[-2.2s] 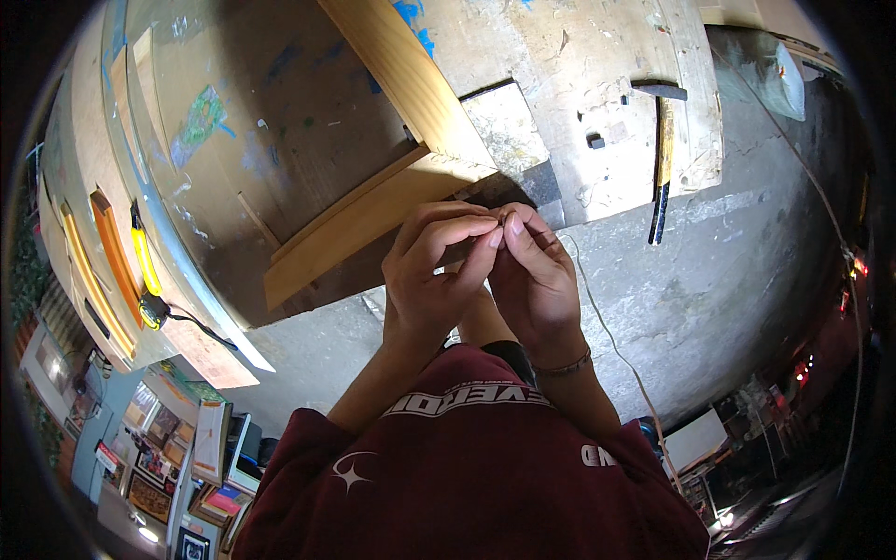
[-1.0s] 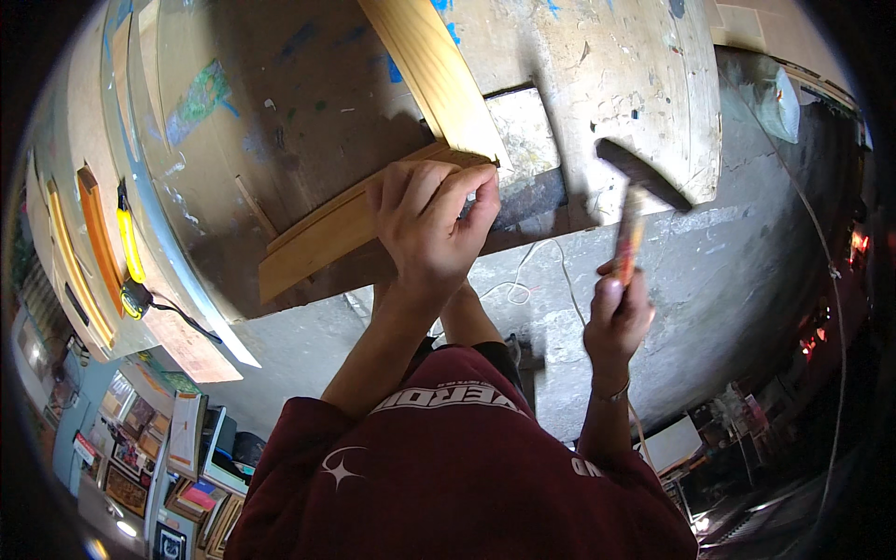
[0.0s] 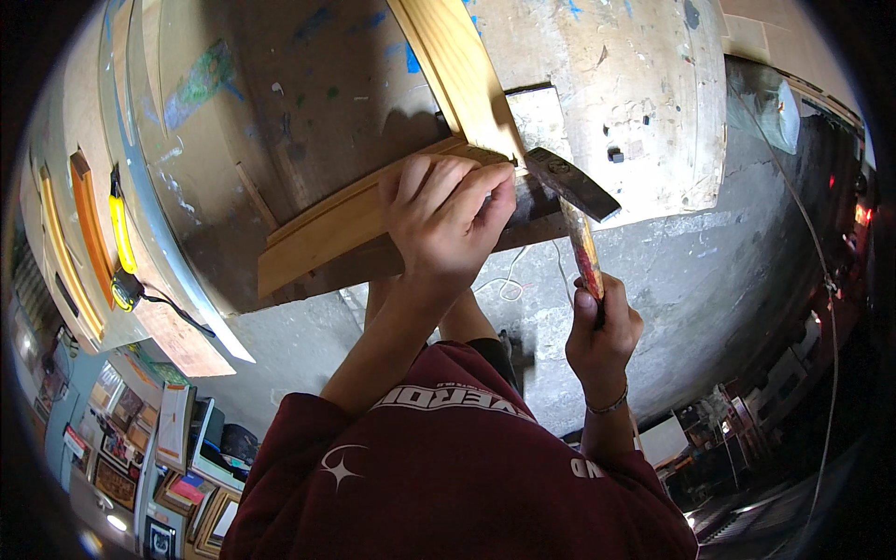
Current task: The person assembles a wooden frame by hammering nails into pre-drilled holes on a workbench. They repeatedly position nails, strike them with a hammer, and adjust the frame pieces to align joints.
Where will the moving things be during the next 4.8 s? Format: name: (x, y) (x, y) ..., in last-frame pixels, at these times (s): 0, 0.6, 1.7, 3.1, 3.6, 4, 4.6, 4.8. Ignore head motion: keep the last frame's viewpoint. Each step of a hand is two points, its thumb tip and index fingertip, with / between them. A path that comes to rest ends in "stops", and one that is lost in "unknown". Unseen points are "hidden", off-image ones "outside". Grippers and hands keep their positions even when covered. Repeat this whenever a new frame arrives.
hammer with wooden handle: (581, 232) (587, 222) (605, 231) (637, 293) (617, 266) (684, 169) (691, 158) (691, 158)
L-shaped wooden frame section: (483, 118) (483, 118) (486, 124) (480, 118) (478, 114) (471, 112) stops
strip of metal V-nails: (616, 155) (616, 155) (616, 155) (616, 155) (616, 155) (616, 155) (624, 188) (634, 199)
left hand: (502, 180)/(504, 176) (503, 180)/(505, 176) (482, 190)/(479, 164) (483, 189)/(479, 168) (478, 187)/(476, 161) (486, 199)/(475, 200) (602, 175)/(604, 168) (606, 180)/(608, 180)
right hand: (576, 287)/(584, 277) (585, 283)/(592, 274) (596, 293)/(608, 276) (580, 289)/(583, 293) (565, 274)/(573, 278) (665, 206)/(674, 204) (613, 196)/(621, 176) (619, 201)/(633, 177)

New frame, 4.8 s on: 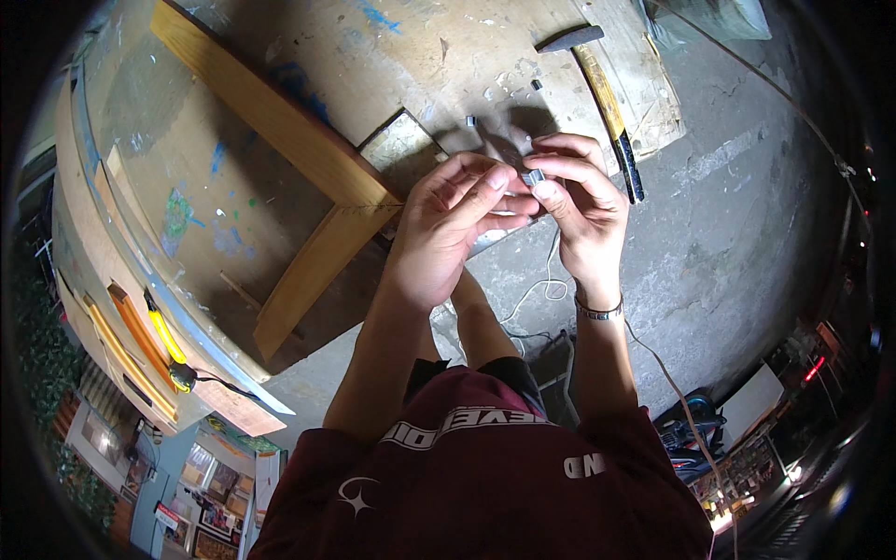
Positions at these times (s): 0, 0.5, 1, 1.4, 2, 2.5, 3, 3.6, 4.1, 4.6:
strip of metal V-nails: (533, 178) (508, 185) (513, 191) (511, 190) (510, 192) (510, 200) (506, 206) (498, 201) (507, 204) (507, 209)
left hand: (494, 173)/(508, 168) (492, 196)/(494, 166) (502, 198)/(494, 184) (496, 199)/(490, 183) (498, 201)/(492, 187) (499, 205)/(492, 191) (497, 216)/(491, 203) stops
right hand: (528, 185)/(527, 154) (517, 200)/(517, 176) (517, 203)/(514, 183) (514, 199)/(509, 179) (517, 196)/(512, 174) (516, 179)/(506, 162) (511, 215)/(508, 196) (512, 200)/(504, 173) (514, 197)/(507, 180) (512, 215)/(507, 196)

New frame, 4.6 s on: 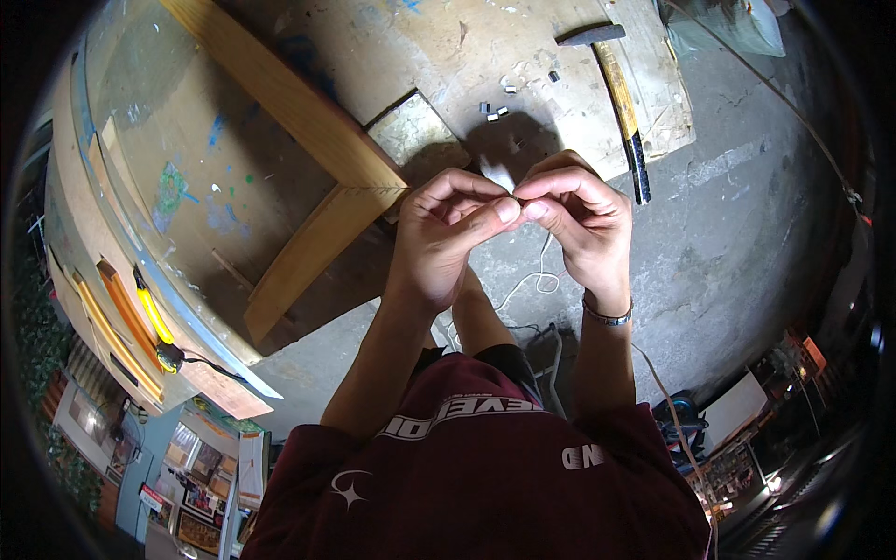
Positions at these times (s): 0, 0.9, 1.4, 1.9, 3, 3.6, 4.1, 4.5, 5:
strip of metal V-nails: (517, 200) (510, 204) (508, 200) (517, 200) (509, 175) (505, 201) (502, 212) (497, 219) hidden
small metal V-nail: hidden hidden hidden hidden hidden hidden hidden (515, 231) (578, 180)
left hand: (503, 207)/(499, 193) (494, 213)/(490, 196) (494, 209)/(488, 194) (501, 210)/(498, 194) (491, 189)/(488, 167) (493, 210)/(484, 184) (496, 223)/(493, 192) (495, 237)/(496, 202) (533, 152)/(532, 124)
right hand: (520, 206)/(517, 187) (509, 217)/(508, 192) (515, 198)/(507, 181) (517, 208)/(515, 188) (516, 185)/(521, 169) (507, 220)/(515, 191) (500, 236)/(511, 209) (527, 228)/(524, 210) (582, 188)/(580, 161)

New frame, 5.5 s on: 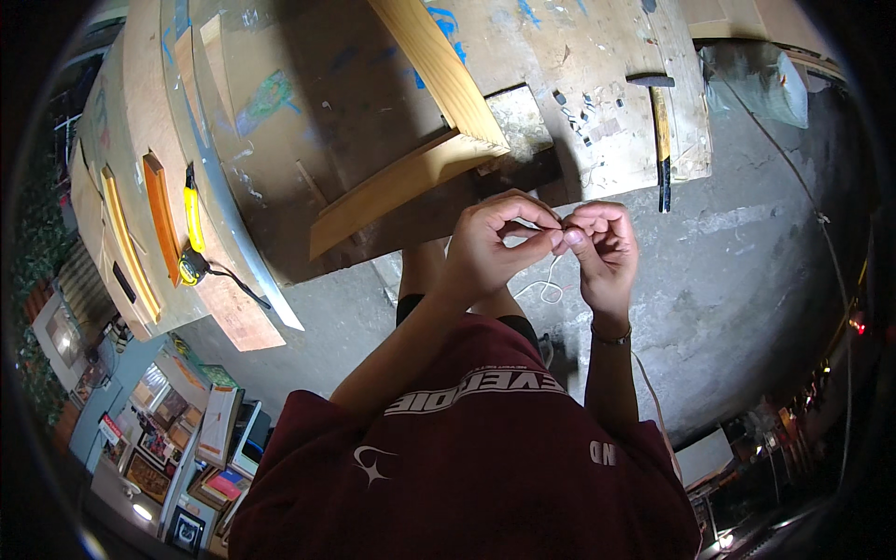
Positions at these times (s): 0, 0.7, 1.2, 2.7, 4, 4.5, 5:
hammer with wooden handle: (661, 129) (705, 164) (561, 99) (575, 205) (554, 194) (552, 192) (570, 197)
small metal V-nail: (563, 225) (502, 151) stops
left hand: (555, 234)/(555, 227) (498, 162)/(494, 158) (500, 165)/(496, 158) (504, 169)/(499, 159) stops
right hand: (567, 231)/(578, 208) (679, 183)/(682, 189) (521, 155)/(527, 146) (572, 266)/(579, 253) (572, 254)/(584, 237) (573, 253)/(584, 234) (580, 251)/(592, 238)

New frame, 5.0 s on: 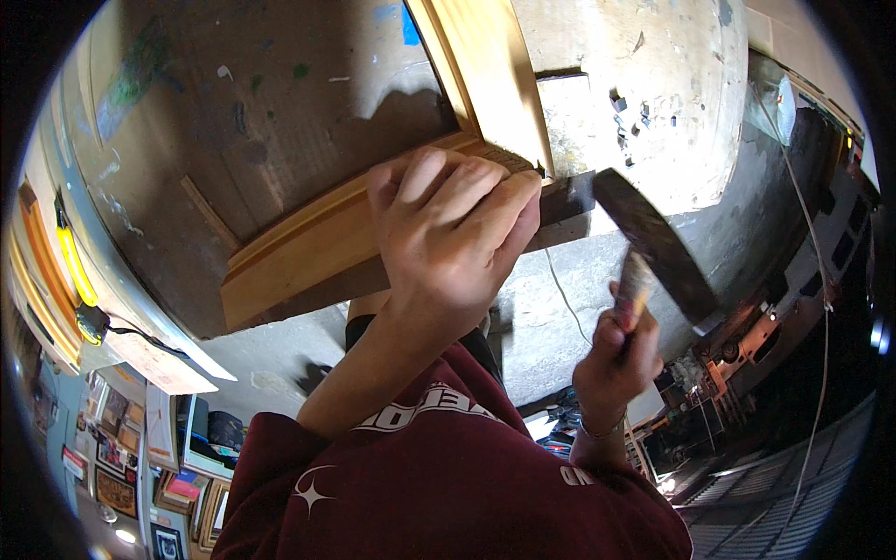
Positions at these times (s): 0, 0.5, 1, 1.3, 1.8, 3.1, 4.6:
hammer with wooden handle: (637, 277) (624, 262) (652, 271) (631, 271) (608, 260) (657, 333) (604, 242)
small metal V-nail: (540, 171) (538, 171) (539, 172) (537, 173) (540, 171) (476, 147) (501, 157)
left hand: (532, 200)/(528, 186) (533, 199)/(529, 184) (531, 200)/(527, 185) (530, 197)/(527, 186) (532, 196)/(528, 182) (465, 166)/(448, 159) (491, 175)/(494, 175)
right hand: (606, 314)/(612, 287) (611, 313)/(617, 288) (621, 321)/(624, 290) (609, 317)/(609, 287) (589, 308)/(599, 283) (591, 307)/(590, 298) (577, 297)/(572, 292)

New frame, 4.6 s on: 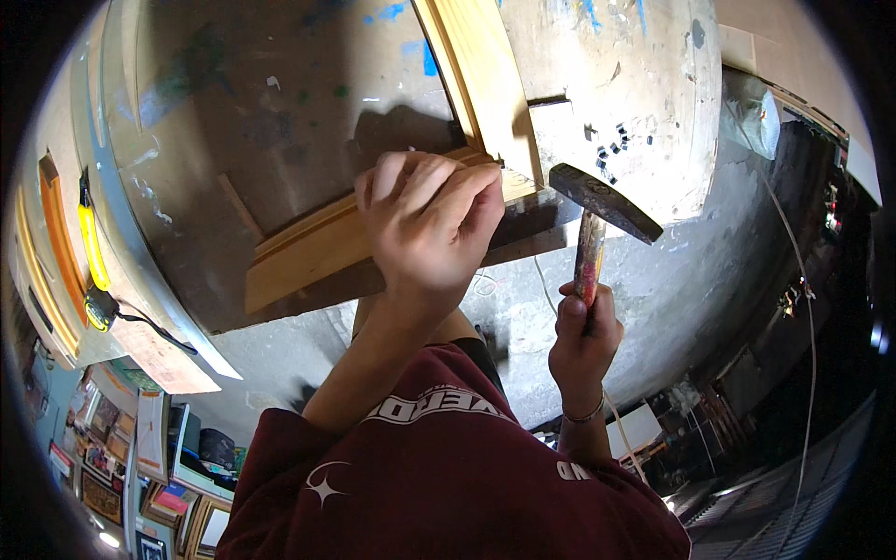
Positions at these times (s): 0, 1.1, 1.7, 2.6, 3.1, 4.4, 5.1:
hammer with wooden handle: (591, 244) (589, 241) (575, 232) (593, 240) (598, 241) (593, 233) (646, 255)
left hand: (491, 180)/(493, 178) (505, 187)/(497, 169) stops
right hand: (568, 293)/(563, 291) (568, 285)/(575, 275) (568, 281)/(579, 274) (576, 286)/(585, 272) (575, 289)/(584, 275) (581, 280)/(586, 274) (600, 301)/(605, 290)

